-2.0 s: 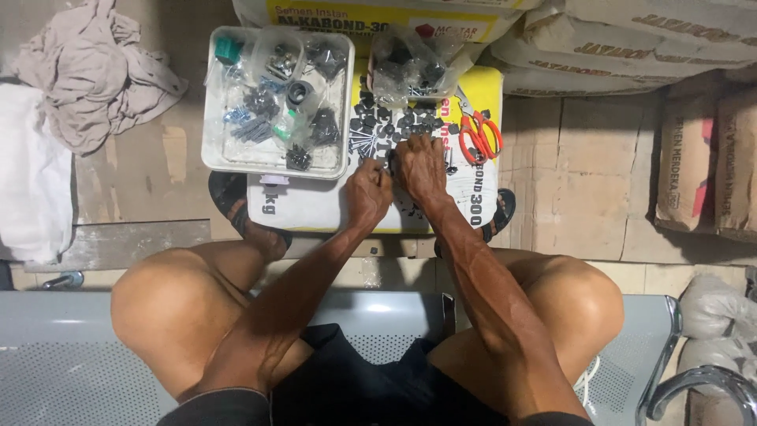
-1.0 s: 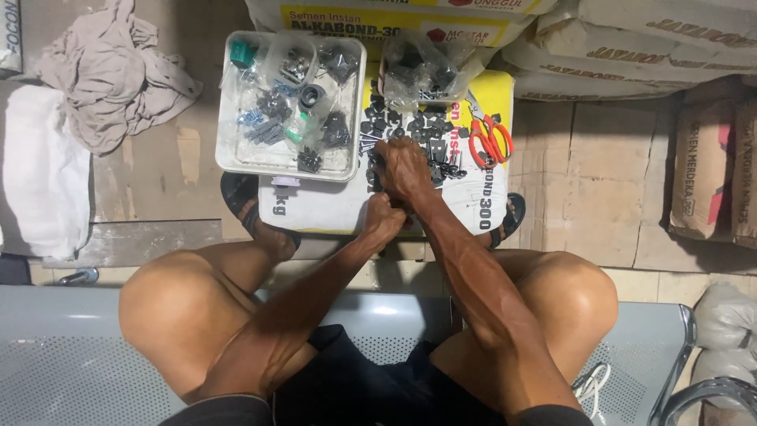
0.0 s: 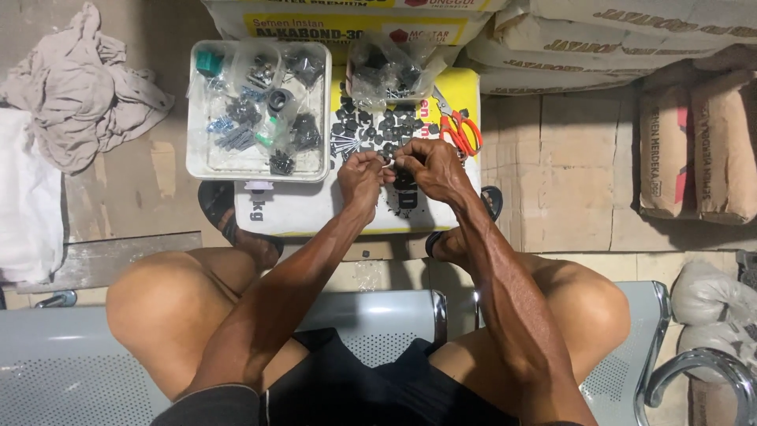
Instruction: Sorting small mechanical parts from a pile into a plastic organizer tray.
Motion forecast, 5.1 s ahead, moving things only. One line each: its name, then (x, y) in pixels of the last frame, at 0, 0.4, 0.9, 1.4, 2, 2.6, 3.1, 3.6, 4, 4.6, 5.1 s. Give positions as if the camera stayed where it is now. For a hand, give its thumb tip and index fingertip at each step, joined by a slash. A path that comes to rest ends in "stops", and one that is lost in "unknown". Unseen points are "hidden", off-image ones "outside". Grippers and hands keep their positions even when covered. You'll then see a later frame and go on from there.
small clear plastic bag of parts: (389, 167) (393, 165) (372, 177) (353, 188) (361, 180) hidden hidden (397, 129) (390, 130) (392, 132) (397, 141)
left hand: (379, 161)/(376, 156) (384, 161)/(387, 155) (392, 172)/(397, 175) (355, 189)/(355, 187) (356, 187)/(356, 182) (376, 164)/(371, 163) (374, 169)/(374, 164) (382, 129)/(380, 120) (376, 122)/(374, 119) (378, 124)/(377, 121) (390, 136)/(394, 132)
right hand: (398, 158)/(395, 159) (397, 162)/(392, 163) (425, 150)/(425, 147) (380, 159)/(378, 156) (371, 162)/(372, 158) (407, 142)/(400, 143) (406, 136)/(400, 135) (415, 131)/(409, 120) (403, 135)/(394, 125) (401, 138)/(392, 131) (403, 140)/(396, 135)

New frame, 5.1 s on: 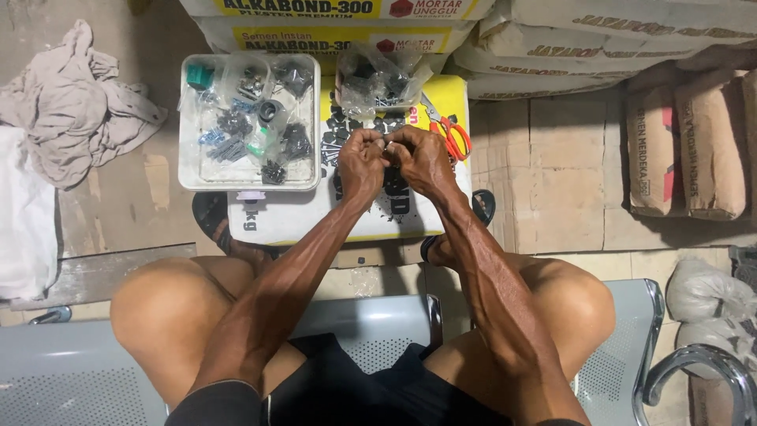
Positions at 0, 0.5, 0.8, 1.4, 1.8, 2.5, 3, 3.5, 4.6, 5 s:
small clear plastic bag of parts: (386, 147) (370, 172) (361, 186) hidden hidden (372, 146) (375, 151) (390, 149) hidden hidden
left hand: (378, 141)/(382, 138) (377, 161)/(380, 166) (366, 195)/(364, 191) (353, 210)/(348, 212) (351, 191)/(353, 191) (363, 138)/(363, 134) (367, 140)/(368, 137) (383, 142)/(390, 138) (355, 213)/(353, 214) (365, 209)/(361, 198)
right hand: (391, 146)/(384, 140) (403, 154)/(402, 149) (399, 158)/(401, 154) (339, 173)/(340, 170) (370, 159)/(366, 154) (383, 154)/(379, 143) (382, 153)/(376, 147) (392, 135)/(391, 135) (337, 171)/(333, 163) (354, 154)/(348, 150)

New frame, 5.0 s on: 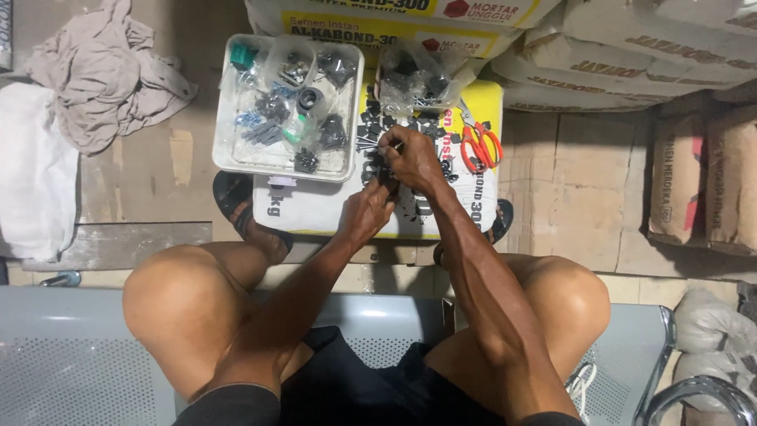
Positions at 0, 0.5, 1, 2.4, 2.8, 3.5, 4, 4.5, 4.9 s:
small clear plastic bag of parts: hidden (392, 189) (431, 160) (423, 133) (396, 105) (387, 112) (389, 140) (392, 161) (393, 174)
left hand: (390, 205)/(387, 194) (394, 196)/(390, 188) (422, 159)/(427, 160) (407, 135)/(417, 133) (386, 90)/(396, 91) (373, 101)/(382, 101) (394, 149)/(394, 152) (387, 198)/(388, 194) (389, 194)/(393, 184)
right hand: (387, 149)/(382, 144) (432, 151)/(424, 136) (481, 151)/(481, 138) (429, 157)/(432, 152) (400, 165)/(399, 155) (377, 164)/(376, 163) (397, 160)/(395, 157) (420, 154)/(415, 150) (439, 147)/(447, 107)

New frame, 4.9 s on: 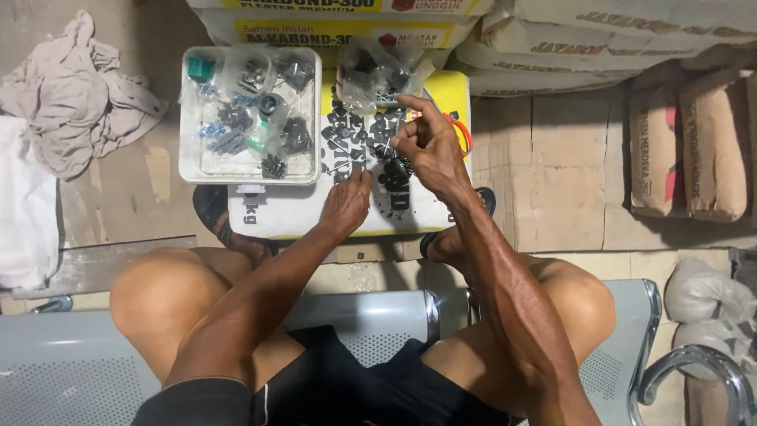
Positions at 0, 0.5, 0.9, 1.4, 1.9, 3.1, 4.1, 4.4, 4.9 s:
small clear plastic bag of parts: (364, 172) (371, 162) (384, 134) (384, 137) (382, 137) (347, 99) (330, 109) (344, 119) (376, 133)
left hand: (362, 191)/(365, 181) (363, 182)/(367, 177) (369, 128)/(368, 123) (375, 128)/(373, 123) (375, 133)/(378, 129) (334, 85)/(342, 85) (322, 107)/(325, 109) (336, 114)/(338, 111) (358, 132)/(362, 126)
right hand: (396, 140)/(399, 100) (405, 130)/(409, 124) (401, 133)/(394, 128) (399, 134)/(394, 135) (384, 139)/(383, 126) (353, 176)/(356, 176) (330, 174)/(336, 168) (338, 178)/(344, 173) (396, 146)/(398, 128)

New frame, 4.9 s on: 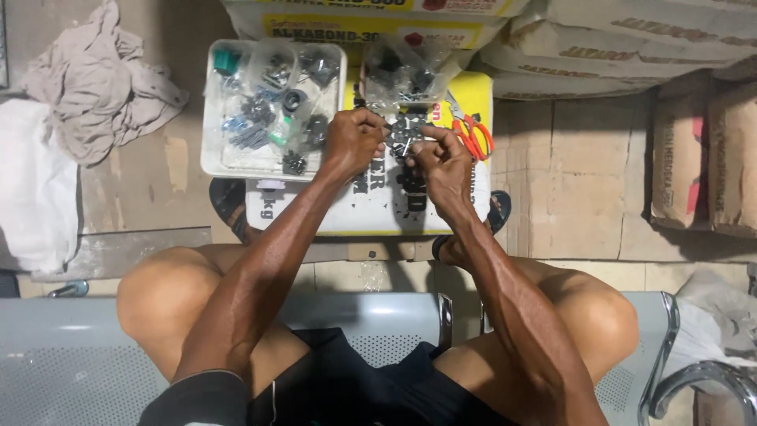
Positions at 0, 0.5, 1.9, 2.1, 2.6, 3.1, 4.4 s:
small clear plastic bag of parts: (399, 134) (401, 132) hidden hidden (400, 175) (405, 166) (397, 148)
left hand: (381, 132)/(385, 126) (389, 125)/(393, 120) (369, 196)/(369, 187) (366, 198)/(367, 191) (395, 187)/(396, 179) (400, 164)/(401, 158) (390, 148)/(395, 144)
right hand: (419, 147)/(422, 129) (413, 146)/(410, 133) (365, 149)/(367, 141) (364, 148)/(366, 146) (429, 137)/(436, 100) (441, 130)/(440, 130) (403, 146)/(397, 142)

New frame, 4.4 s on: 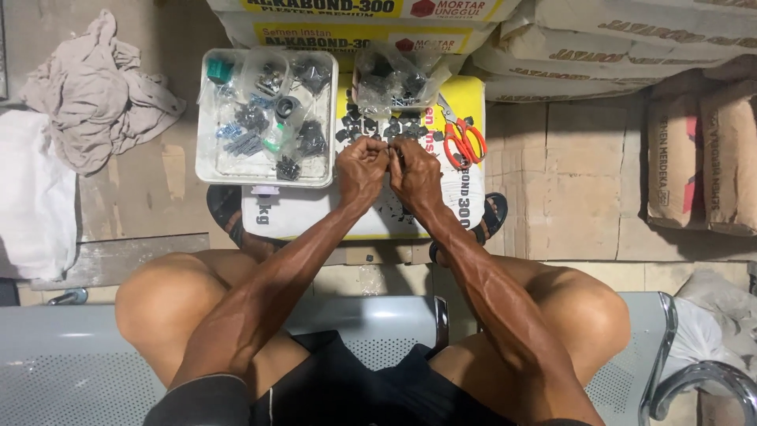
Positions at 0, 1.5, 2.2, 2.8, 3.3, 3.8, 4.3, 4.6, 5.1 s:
small clear plastic bag of parts: (389, 151) hidden (387, 136) (408, 150) (411, 150) (404, 140) (391, 148) (386, 161) (390, 155)
left hand: (382, 152)/(387, 148) (378, 144)/(374, 144) (380, 140)/(377, 146) (408, 164)/(415, 156) (401, 157)/(404, 159) (401, 134)/(394, 133) (389, 154)/(391, 156) (375, 175)/(378, 163) (386, 167)/(384, 162)
right hand: (395, 150)/(389, 145) (363, 175)/(362, 158) (439, 183)/(439, 173) (428, 156)/(424, 146) (427, 152)/(422, 150) (410, 142)/(412, 139) (416, 193)/(419, 194) (448, 204)/(448, 197) (432, 188)/(442, 181)

